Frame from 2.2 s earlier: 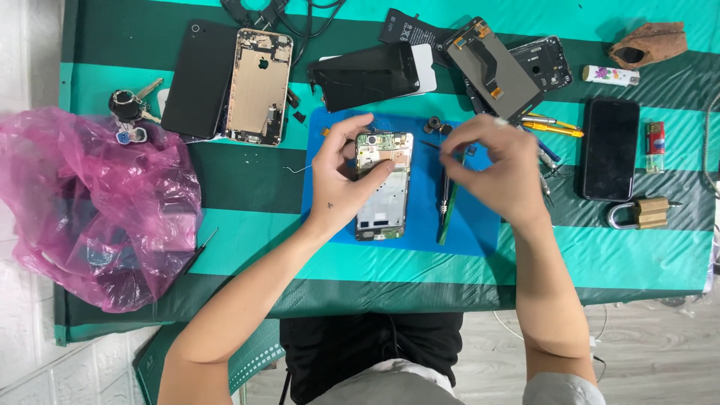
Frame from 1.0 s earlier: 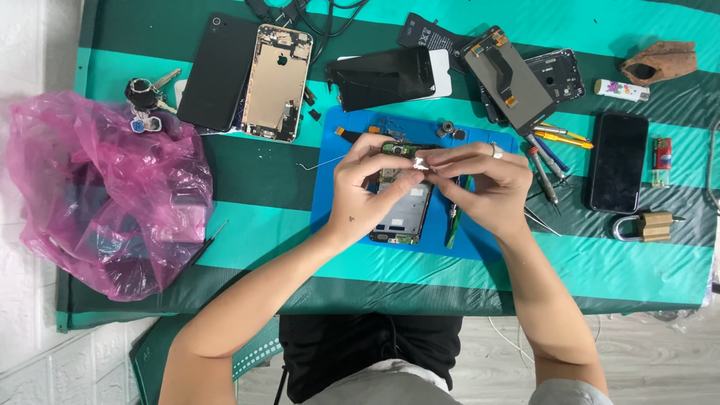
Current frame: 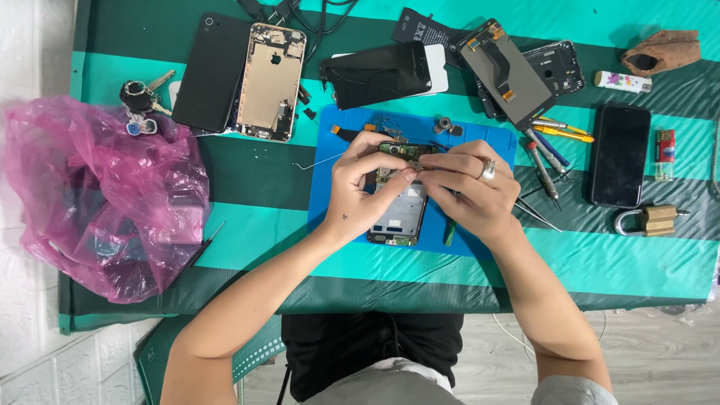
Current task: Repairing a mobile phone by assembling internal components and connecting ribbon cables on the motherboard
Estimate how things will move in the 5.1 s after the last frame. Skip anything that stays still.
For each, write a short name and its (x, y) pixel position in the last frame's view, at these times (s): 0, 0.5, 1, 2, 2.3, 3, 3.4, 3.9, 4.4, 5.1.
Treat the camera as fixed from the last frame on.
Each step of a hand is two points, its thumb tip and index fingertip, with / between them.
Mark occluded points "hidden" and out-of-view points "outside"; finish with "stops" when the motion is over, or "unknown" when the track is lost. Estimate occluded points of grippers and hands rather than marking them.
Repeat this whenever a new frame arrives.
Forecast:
opened phone chassis with motherboard: (399, 194) (400, 193) (398, 195) (306, 125) (306, 123) (364, 166) (377, 174) (381, 177) (385, 199) (383, 203)
small metal bracket: (415, 165) (426, 153) (425, 154) (431, 181) (431, 181) (431, 181) (431, 181) (431, 181) (431, 181) hidden
left hand: (412, 171)/(411, 171) (411, 175)/(396, 141) (401, 168)/(395, 136) (278, 81)/(253, 68) (277, 81)/(254, 68) (363, 123)/(349, 102) (374, 135)/(364, 114) (382, 140)/(374, 117) (406, 165)/(405, 140) (407, 171)/(412, 154)
right hand: (418, 166)/(419, 178) (433, 153)/(429, 165) (433, 158)/(431, 160) (442, 141)/(442, 135) (398, 175)/(382, 162) (412, 174)/(404, 171) (420, 180)/(415, 174) (429, 163)/(418, 163) (448, 145)/(442, 147) (432, 170)/(424, 178)

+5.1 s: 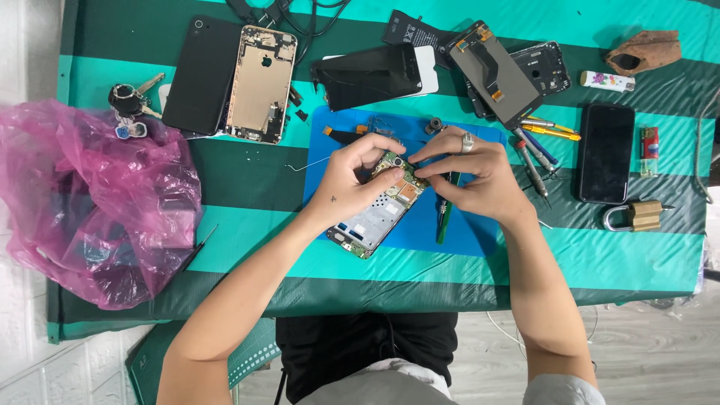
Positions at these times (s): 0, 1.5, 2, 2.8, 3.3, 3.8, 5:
opened phone chassis with motherboard: (377, 204) (371, 204) (375, 204) (384, 210) (391, 209) (372, 189) (391, 205)
small metal bracket: hidden hidden hidden hidden hidden (426, 183) (412, 164)
left hand: (399, 171)/(405, 155) (401, 172)/(406, 160) (399, 176)/(402, 164) (403, 175)/(404, 159) (403, 176)/(402, 158) (371, 151)/(369, 132) (400, 166)/(401, 155)
right hand: (425, 170)/(416, 178) (410, 172)/(407, 166) (416, 168)/(408, 162) (411, 174)/(412, 162) (410, 173)/(417, 154) (422, 184)/(430, 179) (417, 182)/(420, 165)

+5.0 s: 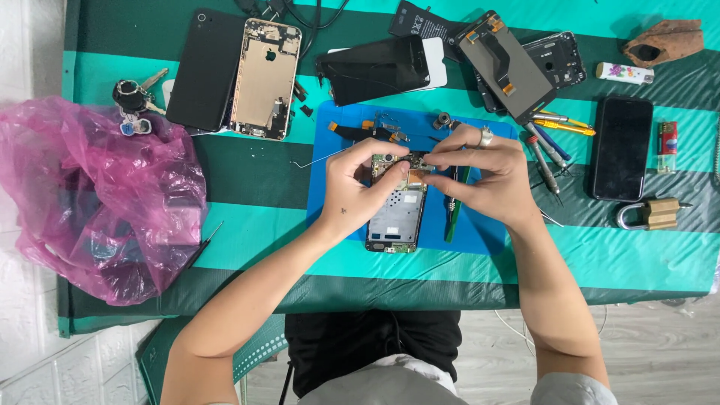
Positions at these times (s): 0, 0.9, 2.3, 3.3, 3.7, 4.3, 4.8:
right hand: (424, 179)/(427, 162) (417, 172)/(416, 167) (417, 163)/(416, 166) (420, 163)/(419, 168) (422, 168)/(416, 171) (420, 171)/(416, 156) (417, 170)/(417, 151)

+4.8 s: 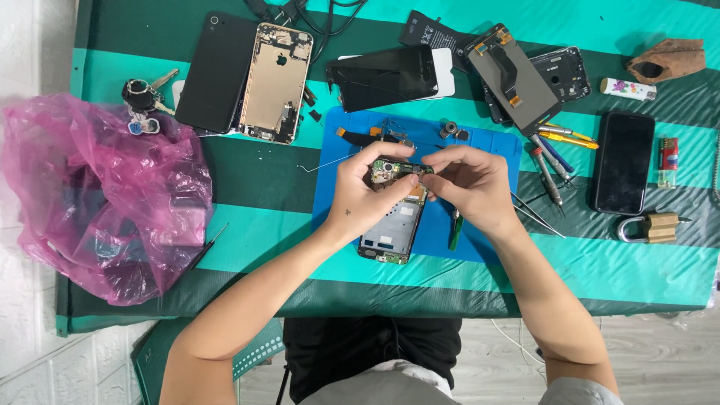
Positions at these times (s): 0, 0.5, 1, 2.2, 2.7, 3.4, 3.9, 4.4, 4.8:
opened phone chassis with motherboard: (394, 210) (386, 224) (389, 233) (382, 238) (382, 236) (393, 216) stops
black precision screwdriver: (464, 201) (464, 201) (467, 201) (460, 136) (455, 138) (473, 132) stops
left hand: (417, 176)/(413, 152) (414, 191)/(423, 173) (420, 201)/(434, 189) (417, 204)/(429, 194) (416, 201)/(427, 192) (414, 173)/(422, 155) stops
right hand: (424, 179)/(425, 160) (489, 128)/(489, 127) (459, 166)/(463, 155) (443, 136)/(453, 127) (438, 138)/(448, 128) (468, 131)/(502, 89) (463, 132)/(493, 90) stops

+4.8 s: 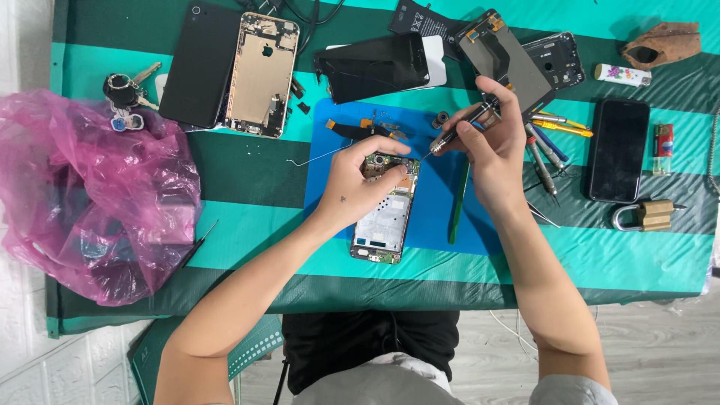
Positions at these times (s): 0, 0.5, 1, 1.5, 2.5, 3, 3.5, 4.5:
right hand: (461, 121)/(481, 76) (462, 124)/(479, 78) (459, 127)/(478, 79) (463, 125)/(479, 79) (459, 123)/(474, 87) (458, 122)/(471, 88) (457, 126)/(480, 87) (449, 120)/(478, 80)

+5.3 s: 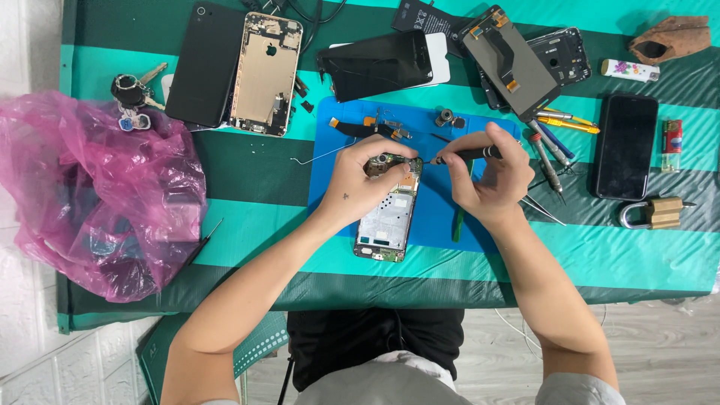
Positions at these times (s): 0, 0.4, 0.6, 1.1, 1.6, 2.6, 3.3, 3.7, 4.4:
black precision screwdriver: (465, 155) (462, 154) (458, 158) (435, 165) (440, 162) (434, 163) stops
right hand: (448, 153)/(491, 120) (446, 153)/(485, 122) (439, 160)/(475, 130) (429, 168)/(429, 157) (430, 165)/(434, 147) (427, 166)/(430, 153) (425, 170)/(429, 155) (426, 168)/(435, 147) (422, 168)/(428, 157)

